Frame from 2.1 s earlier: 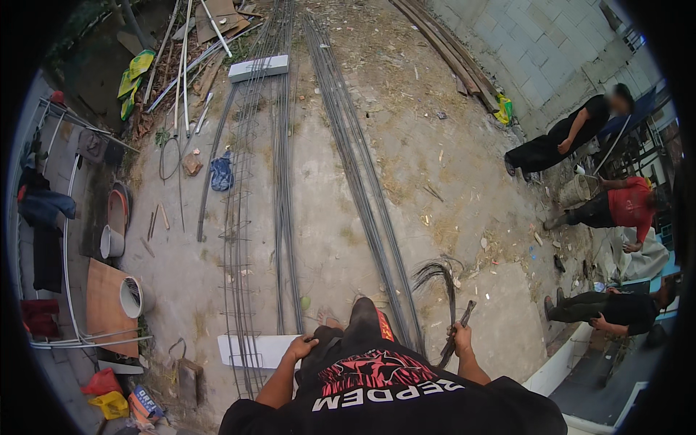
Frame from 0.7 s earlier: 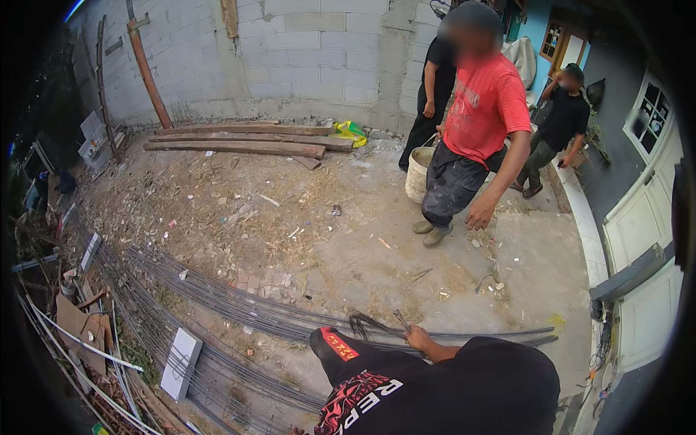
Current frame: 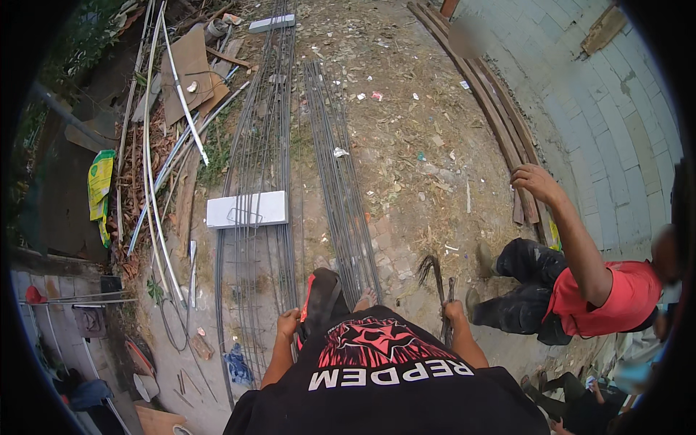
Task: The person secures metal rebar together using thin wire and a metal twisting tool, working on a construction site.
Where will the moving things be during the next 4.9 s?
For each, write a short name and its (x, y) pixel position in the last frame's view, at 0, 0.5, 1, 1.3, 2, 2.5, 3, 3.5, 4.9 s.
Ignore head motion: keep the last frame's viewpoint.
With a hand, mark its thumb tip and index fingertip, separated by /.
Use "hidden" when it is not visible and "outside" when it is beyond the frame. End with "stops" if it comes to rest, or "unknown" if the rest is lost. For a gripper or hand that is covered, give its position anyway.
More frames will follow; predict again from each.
coiled bundle of black tie wire: (436, 274) (403, 187) (410, 108) (412, 77) (391, 38) (380, 20) hidden hidden outside
metal pincers with orange band: (450, 298) (426, 218) (424, 128) (421, 92) (400, 45) (388, 24) hidden hidden outside
left hand: (299, 308)/(303, 311) (280, 185)/(282, 191) (296, 136)/(297, 143) (297, 114)/(297, 123) (301, 41)/(301, 46) (310, 33)/(310, 38) (308, 4)/(308, 8) (315, 5)/(315, 8) outside
right hand: (443, 303)/(443, 310) (416, 226)/(417, 233) (405, 147)/(409, 152) (413, 98)/(416, 102) (379, 56)/(384, 60) (385, 27)/(388, 29) (368, 14)/(371, 16) (365, 1)/(368, 2) outside

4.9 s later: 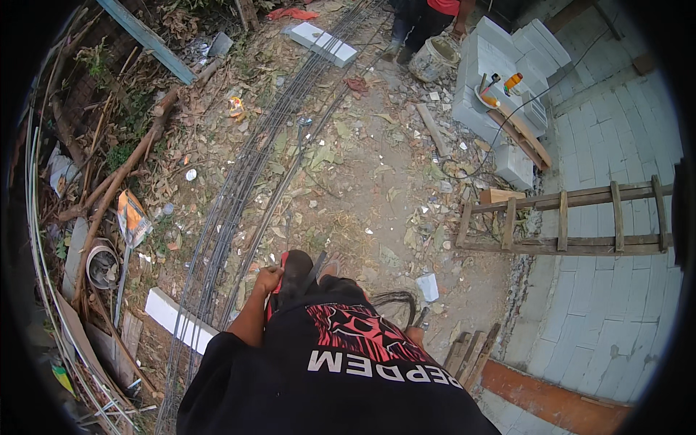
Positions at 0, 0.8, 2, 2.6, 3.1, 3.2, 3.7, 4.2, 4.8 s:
coiled bundle of black tie wire: (402, 298) (421, 219) (429, 62) (406, 80) (416, 77) (425, 77) (414, 35) outside (286, 75)
metal pincers with orange band: (421, 320) hidden (434, 39) (412, 43) (418, 41) (421, 40) (412, 17) outside (326, 22)
left hand: (283, 269)/(281, 270) (312, 129)/(311, 136) (331, 56)/(331, 64) (372, 86)/(374, 93) (351, 83)/(359, 93) (351, 84)/(356, 92) (367, 61)/(375, 64) (372, 68)/(374, 77) (313, 25)/(314, 28)
right hand: (408, 322)/(406, 327) (440, 203)/(443, 209) (429, 36)/(430, 38) (407, 34)/(410, 36) (413, 32)/(416, 34) (415, 32)/(417, 34) (410, 16)/(412, 18) outside (323, 17)/(320, 21)

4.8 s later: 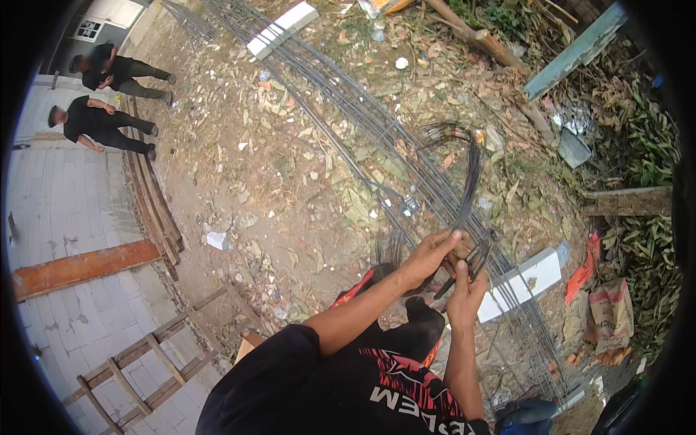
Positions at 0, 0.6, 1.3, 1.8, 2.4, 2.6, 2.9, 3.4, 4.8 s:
coiled bundle of black tie wire: (470, 196) (168, 148) (293, 152) stops
metal pincers with orange band: (470, 268) (508, 343) (451, 334) (453, 342) (448, 316) (452, 310) stops
thin strand of tie wire: hidden hidden hidden hidden hidden hidden (468, 293) (469, 276) (474, 273)
left hand: (453, 230)/(463, 237) (190, 126)/(184, 133) (403, 303)/(402, 292) (432, 255)/(428, 247) (468, 273)/(476, 263) (472, 275)/(480, 266) stops
right hand: (467, 259)/(465, 252) (507, 327)/(504, 326) (451, 336)/(446, 338) (458, 344)/(452, 345) (463, 316)/(463, 314) (465, 298)/(466, 296) (466, 295)/(468, 293) (464, 281)/(465, 275) (470, 276)/(468, 276)

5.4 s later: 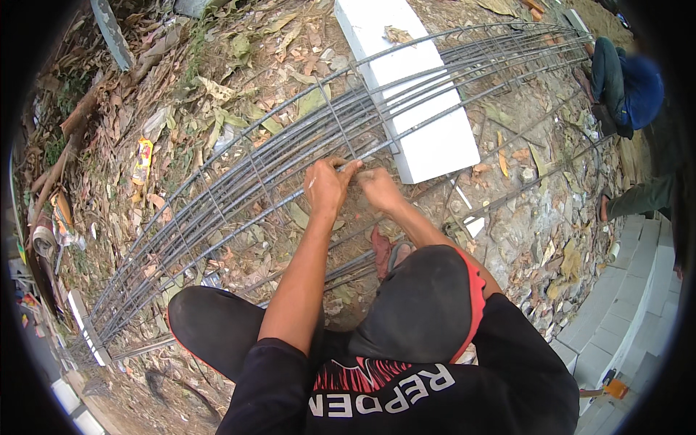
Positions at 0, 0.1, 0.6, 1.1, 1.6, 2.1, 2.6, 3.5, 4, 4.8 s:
thin strand of tie wire: (358, 170) (360, 172) (358, 168) (356, 155) (356, 161) (371, 164) (367, 168) (358, 176) (352, 177) (352, 159)
left hand: (360, 164)/(343, 166) (360, 164)/(342, 165) (358, 162)/(346, 162) (355, 163)/(344, 158) (359, 165)/(348, 158) (361, 162)/(350, 158) (360, 163)/(350, 159) (358, 163)/(350, 162) (358, 164)/(353, 168) (358, 149)/(353, 160)
right hand: (361, 181)/(358, 185) (360, 183)/(358, 192) (363, 173)/(360, 172) (359, 148)/(363, 144) (361, 154)/(361, 146) (382, 177)/(380, 160) (378, 188)/(376, 175) (361, 191)/(362, 186) (360, 181)/(354, 192) (451, 260)/(464, 247)

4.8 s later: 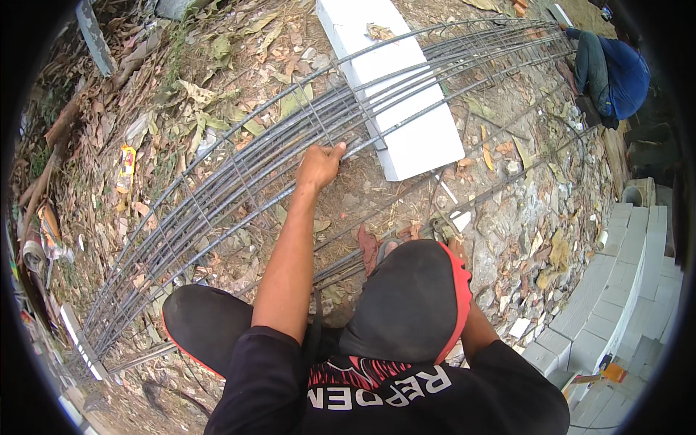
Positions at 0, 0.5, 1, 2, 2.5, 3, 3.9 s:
metal pincers with orange band: (438, 229) (410, 210) (367, 184) (403, 220) (509, 123) (377, 180) (377, 189)
right hand: (442, 253)/(455, 239) (411, 221)/(405, 210) (383, 202)/(378, 176) (394, 231)/(404, 230) (526, 127)/(503, 142) (393, 200)/(391, 190) (385, 209)/(397, 185)

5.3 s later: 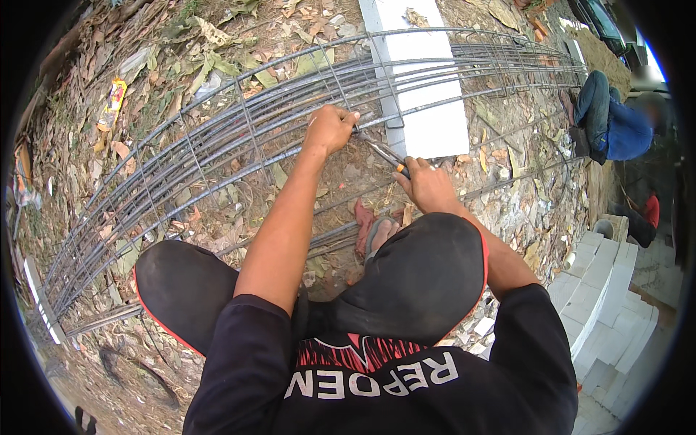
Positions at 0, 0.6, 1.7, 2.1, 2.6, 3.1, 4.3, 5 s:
metal pincers with orange band: (389, 158) (399, 154) (385, 178) (363, 208) (344, 213) (303, 224) stops
thin strand of tie wire: hidden hidden hidden hidden (467, 175) (348, 198) (291, 186) (295, 167)
left hand: (356, 114)/(349, 121) (360, 117)/(353, 120) (354, 118)/(344, 126) (344, 180)/(350, 186) (336, 204)/(339, 208) (271, 156)/(264, 168) (292, 156)/(280, 149) (291, 156)/(274, 152)
right hand: (397, 177)/(409, 166) (413, 177)/(420, 151) (384, 200)/(370, 187) (375, 192)/(353, 197) (460, 177)/(445, 180) (348, 206)/(348, 200) (309, 200)/(299, 202) (302, 177)/(293, 171)

